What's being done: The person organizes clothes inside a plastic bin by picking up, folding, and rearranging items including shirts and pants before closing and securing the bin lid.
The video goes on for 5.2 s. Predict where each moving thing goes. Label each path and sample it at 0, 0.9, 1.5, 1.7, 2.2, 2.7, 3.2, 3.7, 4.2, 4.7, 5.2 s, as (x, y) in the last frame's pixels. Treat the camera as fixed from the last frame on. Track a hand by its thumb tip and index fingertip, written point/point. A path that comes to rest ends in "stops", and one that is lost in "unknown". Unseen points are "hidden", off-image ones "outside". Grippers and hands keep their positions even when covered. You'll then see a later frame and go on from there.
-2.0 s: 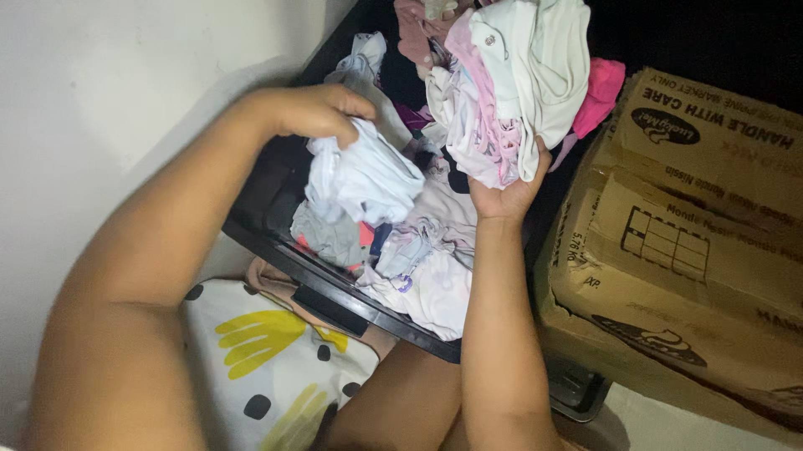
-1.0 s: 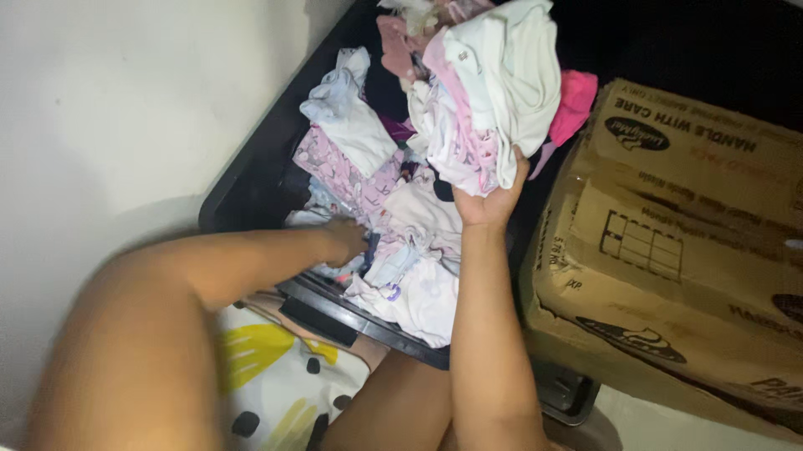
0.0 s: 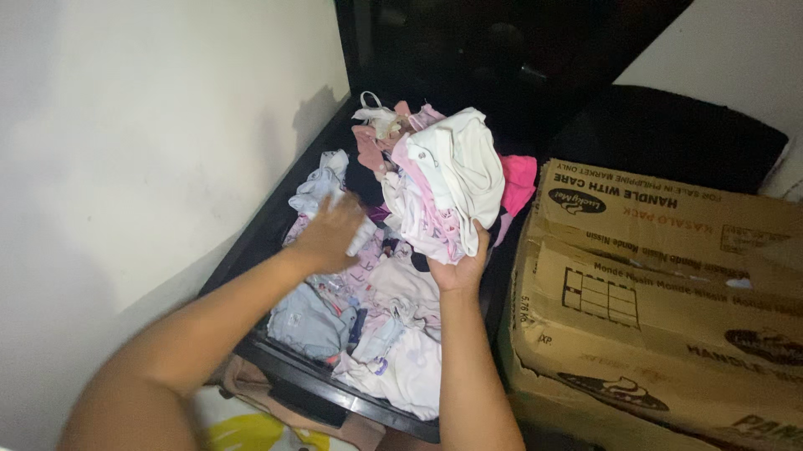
bluish-white garment: (326, 200) (269, 266) (322, 331) (323, 334) (319, 330) hidden hidden hidden hidden hidden hidden
stack of folded white and pink clothes: (447, 185) (440, 185) (448, 186) (445, 190) (350, 244) (320, 311) (315, 324) (318, 325) (305, 323) (321, 320) (287, 342)
hot pink garment: (517, 182) (517, 182) (517, 182) (517, 182) (517, 182) (517, 182) (517, 182) (517, 182) (517, 182) (517, 182) (418, 165)
left hand: (356, 261)/(364, 217) (258, 233)/(269, 232) (309, 336)/(307, 329) (317, 326)/(310, 319) (284, 210)/(344, 233) (308, 270)/(306, 275) (313, 312)/(280, 268) (292, 327)/(327, 285) (300, 295)/(303, 287) (285, 319)/(299, 283) (310, 241)/(292, 247)
right hand: (480, 220)/(456, 197) (473, 219)/(454, 197) (479, 223)/(457, 199) (482, 222)/(458, 201) (412, 256)/(379, 248) (353, 303)/(350, 285) (340, 303)/(349, 295) (327, 342)/(349, 294) (314, 347)/(321, 305) (400, 237)/(404, 225) (437, 143)/(436, 118)

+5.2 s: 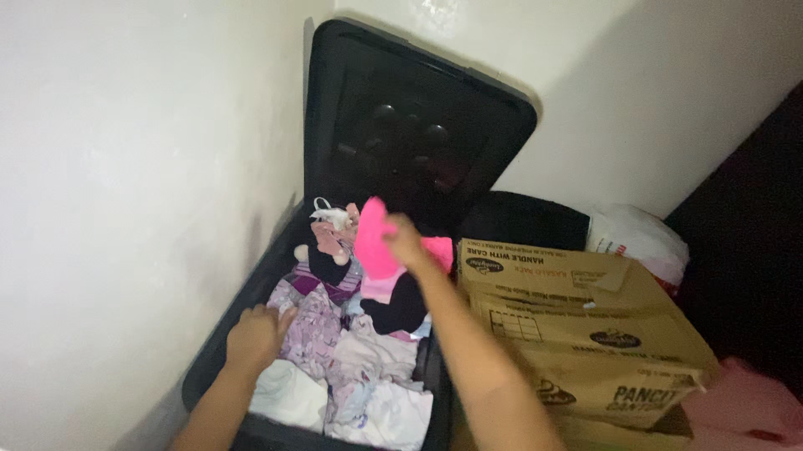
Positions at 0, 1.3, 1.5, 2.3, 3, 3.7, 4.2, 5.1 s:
hot pink garment: (383, 244) (422, 314) (377, 353) (315, 366) (295, 339) (351, 251) (304, 329) (318, 335)
left hand: (294, 314)/(273, 325) (368, 310)/(363, 300) (354, 323)/(346, 310) (264, 383)/(270, 371) (318, 316)/(312, 314) (296, 286)/(314, 307) (302, 287)/(323, 290) (304, 311)/(291, 295)
right hand: (384, 235)/(382, 218) (442, 296)/(440, 262) (436, 289)/(436, 287) (369, 383)/(360, 385) (328, 348)/(321, 363) (340, 263)/(344, 249) (305, 363)/(299, 349) (339, 341)/(343, 334)

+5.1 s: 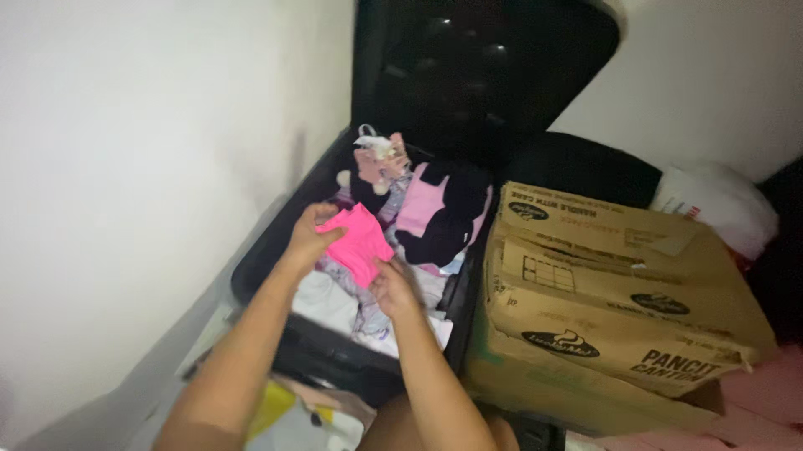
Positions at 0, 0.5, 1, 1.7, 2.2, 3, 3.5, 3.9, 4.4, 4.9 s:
hot pink garment: (358, 243) (330, 310) (309, 298) stops
black pants: (449, 219) (449, 219) (449, 219) (454, 216) (390, 242) (386, 252) (376, 239) (383, 220) (377, 204) (397, 214)
left hand: (345, 224)/(334, 208) (320, 297)/(322, 274) (314, 287)/(308, 280) (335, 290)/(320, 258) (438, 187)/(453, 156) (412, 186)/(414, 172) (328, 159)/(309, 149) (320, 170)/(304, 160) (301, 144)/(296, 154) (305, 188)/(310, 170)
right hand: (376, 259)/(380, 253) (344, 311)/(349, 289) (392, 273)/(398, 259) (460, 185)/(457, 171) (453, 178)/(451, 160) (429, 207)/(417, 198) (446, 230)/(443, 226) (472, 190)/(470, 185) (492, 202)/(513, 175) (496, 216)/(501, 207)

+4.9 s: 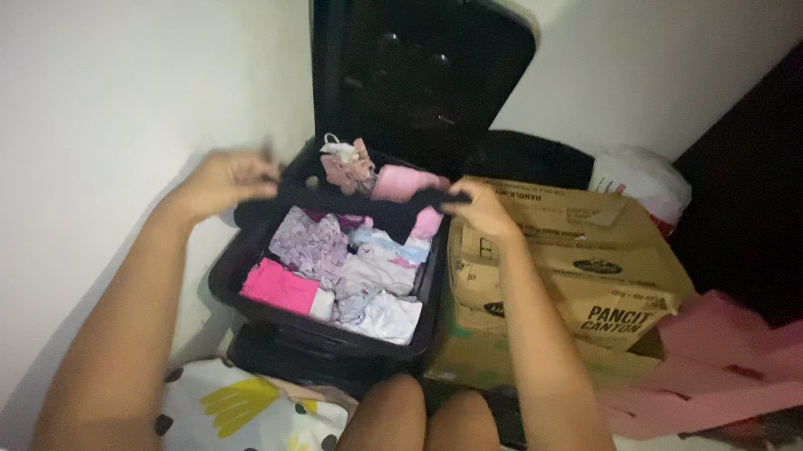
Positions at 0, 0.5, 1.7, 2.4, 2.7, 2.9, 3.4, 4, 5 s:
black pants: (358, 207) (332, 278) (343, 270) (328, 268) (327, 271) (338, 268) (346, 256) (352, 250) (358, 227)
left hand: (268, 183)/(271, 168) (261, 309)/(268, 298) (350, 256)/(345, 246) (369, 271)/(363, 260) (368, 271)/(366, 258) (372, 262)/(368, 255) (383, 234)/(379, 235) (372, 220)/(376, 214) (366, 214)/(369, 193)
right hand: (445, 199)/(449, 191) (423, 308)/(415, 295) (396, 271)/(396, 260) (389, 267)/(399, 258) (388, 258)/(396, 257) (395, 234)/(402, 229) (402, 226)/(400, 222) (392, 243)/(391, 225) (394, 228)/(392, 203)

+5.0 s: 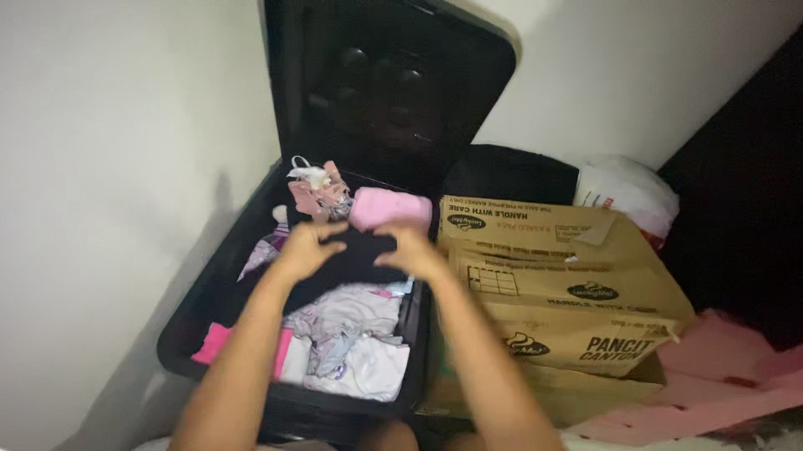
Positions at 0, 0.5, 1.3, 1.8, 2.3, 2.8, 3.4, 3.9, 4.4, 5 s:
black pants: (336, 263) (363, 205) (378, 205) (377, 194) (386, 172) (351, 194) (367, 188) (315, 286) (298, 321) (303, 311)
left hand: (345, 249)/(347, 226) (343, 214)/(319, 192) (308, 287)/(318, 285) (304, 301)/(319, 281) (317, 309)/(318, 293) (325, 310)/(325, 294) (311, 293)/(311, 298) (281, 275)/(312, 266) (263, 278)/(300, 260) (263, 279)/(305, 259)
right hand: (376, 264)/(373, 235) (375, 125)/(370, 90) (434, 117)/(430, 87) (423, 102)/(416, 72) (425, 75)/(422, 39) (391, 92)/(386, 60) (397, 95)/(400, 55) (300, 363)/(269, 340) (283, 324)/(268, 300) (298, 323)/(300, 301)

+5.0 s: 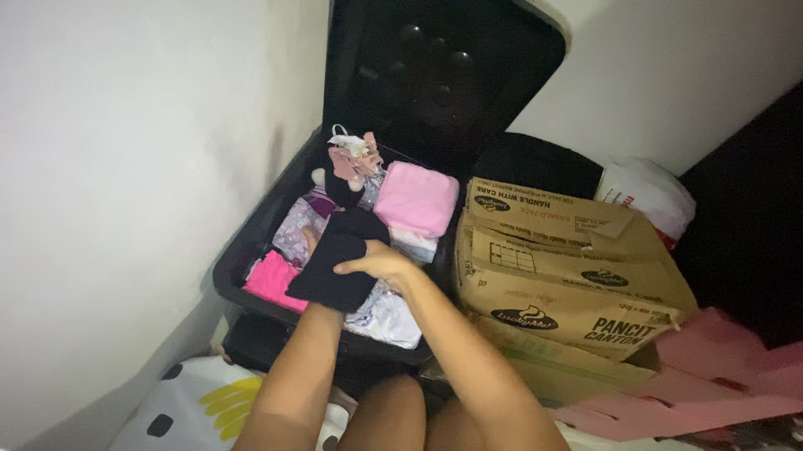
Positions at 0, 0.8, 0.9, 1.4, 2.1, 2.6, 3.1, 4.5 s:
black pants: (341, 261) (357, 242) (360, 245) (355, 256) (366, 263) (349, 257) (337, 250) (302, 278)
left hand: (310, 227)/(347, 215) (298, 218)/(277, 187) (299, 220)/(302, 193) (301, 244)/(311, 197) (335, 240)/(340, 236) (309, 246)/(327, 235) (330, 235)/(315, 237) (283, 288)/(277, 261)
right hand: (339, 269)/(338, 253) (445, 246)/(428, 244) (434, 250)/(422, 246) (422, 266)/(420, 259) (425, 268)/(421, 261) (401, 235)/(399, 233) (375, 254)/(378, 247) (313, 317)/(298, 299)

